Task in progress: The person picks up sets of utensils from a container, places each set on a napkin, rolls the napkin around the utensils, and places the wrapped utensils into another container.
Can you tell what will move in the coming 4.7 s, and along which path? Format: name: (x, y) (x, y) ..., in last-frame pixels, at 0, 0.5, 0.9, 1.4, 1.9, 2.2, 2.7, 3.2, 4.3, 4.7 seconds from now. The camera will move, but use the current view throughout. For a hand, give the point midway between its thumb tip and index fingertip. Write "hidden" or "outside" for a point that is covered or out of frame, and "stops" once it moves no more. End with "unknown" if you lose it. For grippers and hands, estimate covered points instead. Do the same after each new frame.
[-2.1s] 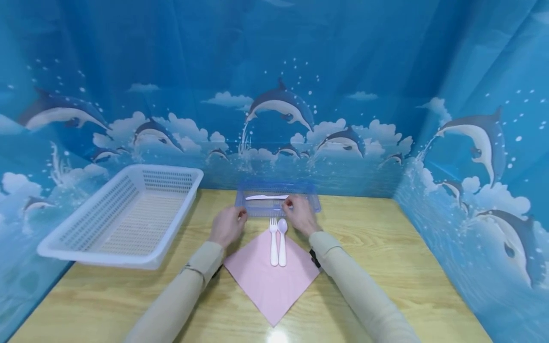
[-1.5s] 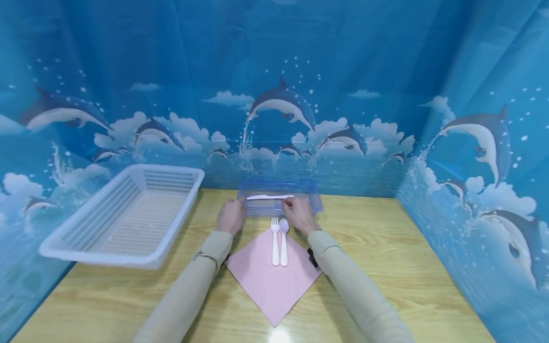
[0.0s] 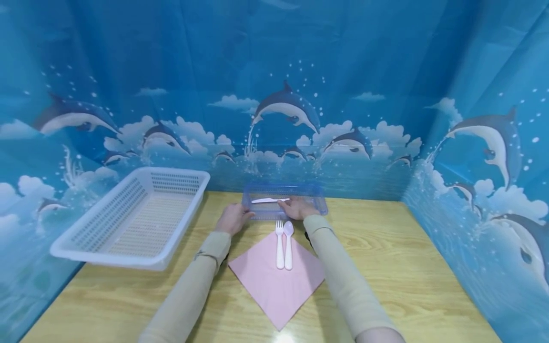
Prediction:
white plastic knife: (274, 200) (274, 200) (273, 200) (272, 200) (272, 201) (272, 201) (279, 193) (288, 188) (288, 193) (289, 198)
left hand: (250, 218) (251, 216) (252, 215) (252, 216) (251, 216) (251, 216) (250, 213) (250, 204) (259, 230) (260, 247)
right hand: (280, 202) (279, 202) (278, 203) (278, 204) (281, 208) (281, 205) (291, 193) (304, 194) (292, 208) (285, 216)

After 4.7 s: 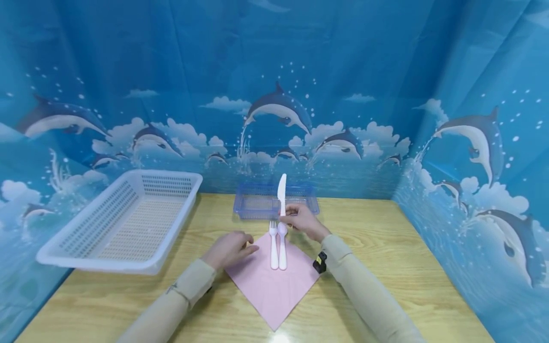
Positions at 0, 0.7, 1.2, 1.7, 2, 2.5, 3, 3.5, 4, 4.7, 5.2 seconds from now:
white plastic knife: (282, 198) (269, 227) (261, 246) (260, 246) (261, 246) (263, 248) (263, 247) (262, 237) stops
pink napkin: (274, 275) (274, 275) (274, 275) (274, 275) (274, 275) (274, 275) (274, 275) (274, 275) (274, 275) (273, 269) (274, 258)
left hand: (254, 248) (250, 266) (247, 275) (248, 274) (248, 273) (248, 273) (248, 272) (250, 279) (247, 290) (251, 274) (254, 261)
right hand: (279, 216) (268, 232) (263, 246) (262, 244) (262, 241) (260, 242) (262, 241) (278, 249) (291, 279) (293, 285) (294, 265)

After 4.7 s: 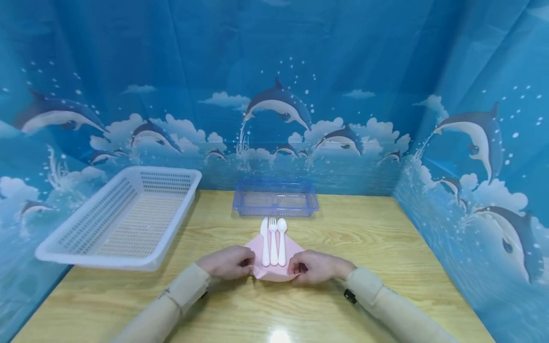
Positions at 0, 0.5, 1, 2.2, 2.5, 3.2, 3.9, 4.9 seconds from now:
pink napkin: (273, 266) (273, 255) (273, 252) (273, 250) (272, 251) (271, 253) (283, 255) (285, 253)
left hand: (250, 271) (253, 257) (255, 247) (257, 246) (257, 245) (261, 243) (281, 256) (282, 256)
right hand: (293, 282) (294, 262) (293, 252) (289, 244) (278, 241) (267, 248) (278, 240) (300, 248)

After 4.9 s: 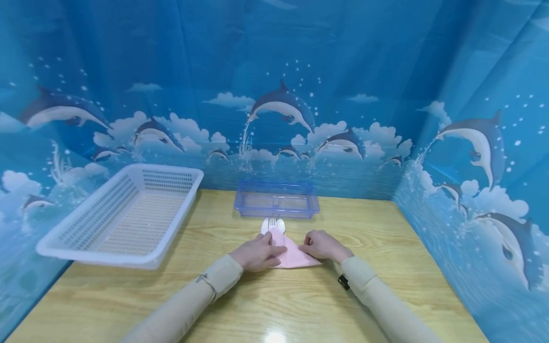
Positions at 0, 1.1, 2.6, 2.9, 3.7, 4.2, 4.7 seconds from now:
pink napkin: (286, 254) (283, 253) (280, 253) (279, 254) (275, 254) (274, 254) (271, 256)
left hand: (282, 257) (283, 257) (280, 255) (279, 256) (271, 252) (268, 258) (265, 255)
right hand: (301, 249) (293, 263) (285, 250) (279, 249) (277, 246) (273, 238) (270, 250)

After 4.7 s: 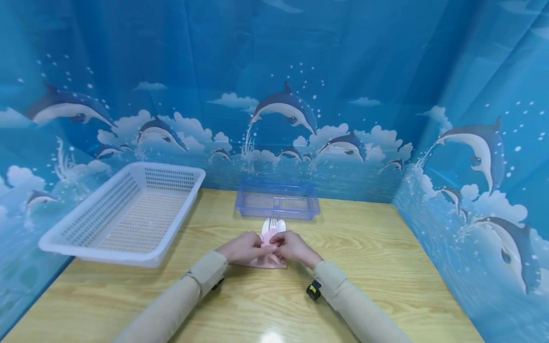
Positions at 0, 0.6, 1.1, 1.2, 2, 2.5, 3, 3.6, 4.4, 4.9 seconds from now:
left hand: (266, 255) (263, 259) (258, 264) (258, 264) (259, 258) (256, 260) (252, 260) (244, 257) (247, 254) (254, 248)

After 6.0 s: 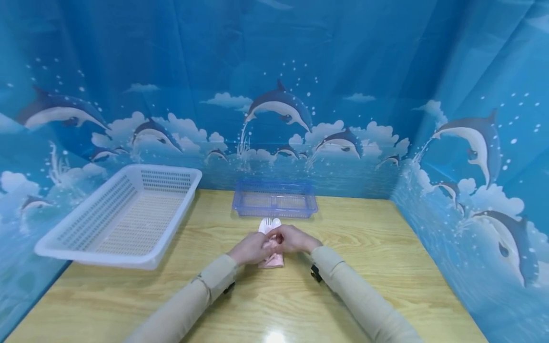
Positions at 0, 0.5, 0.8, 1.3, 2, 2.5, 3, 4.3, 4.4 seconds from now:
white plastic knife: (262, 227) (262, 227) (262, 227) (262, 227) (263, 227) (265, 228) (267, 220) (258, 198) (256, 199)
pink napkin: (272, 257) (275, 258) (274, 253) (273, 251) (272, 249) (272, 252) (274, 249) (269, 225) (267, 226)
white plastic fork: (269, 224) (269, 224) (269, 224) (269, 224) (268, 223) (269, 224) (271, 215) (266, 191) (263, 193)
white plastic spoon: (276, 223) (276, 223) (276, 223) (276, 223) (277, 225) (275, 226) (276, 218) (275, 195) (272, 196)
left hand: (270, 253) (274, 252) (279, 255) (277, 265) (265, 248) (265, 252) (267, 252) (269, 226) (269, 226)
right hand: (267, 247) (272, 244) (275, 243) (275, 244) (280, 258) (280, 261) (278, 256) (272, 233) (272, 235)

